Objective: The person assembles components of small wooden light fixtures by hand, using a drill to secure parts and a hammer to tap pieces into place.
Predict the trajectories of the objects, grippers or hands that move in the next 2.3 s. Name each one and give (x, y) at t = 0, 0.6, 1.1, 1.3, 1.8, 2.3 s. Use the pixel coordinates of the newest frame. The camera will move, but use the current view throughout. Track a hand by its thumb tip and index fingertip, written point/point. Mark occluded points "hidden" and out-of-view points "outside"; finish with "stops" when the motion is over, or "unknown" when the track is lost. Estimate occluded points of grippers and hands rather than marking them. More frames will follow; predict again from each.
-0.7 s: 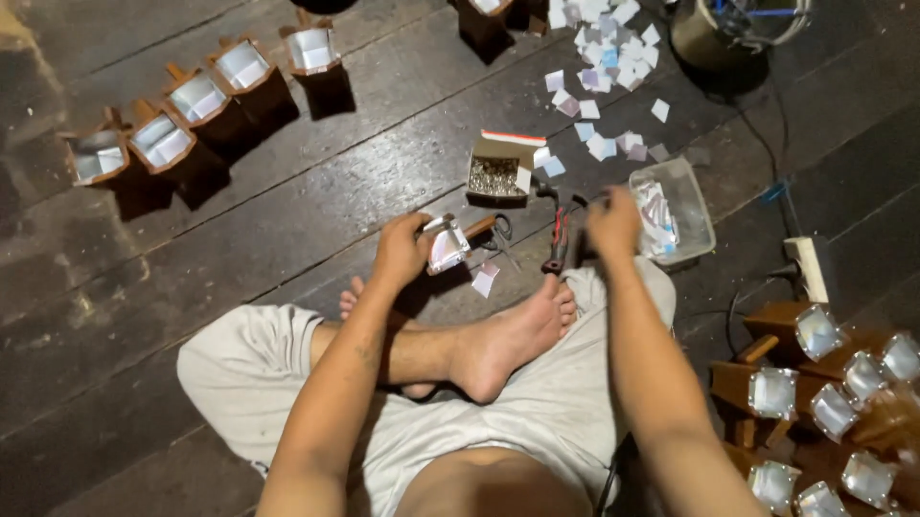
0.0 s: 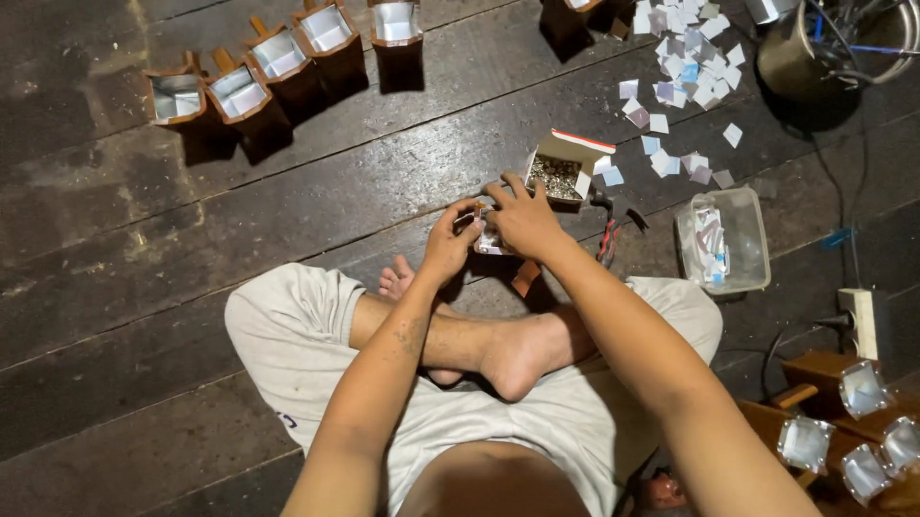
left hand: (481, 223)/(476, 197) (485, 236)/(487, 211) (497, 230)/(504, 211) (494, 225)/(500, 211) stops
right hand: (494, 226)/(492, 225) (519, 237)/(514, 228) (510, 227)/(510, 220) stops

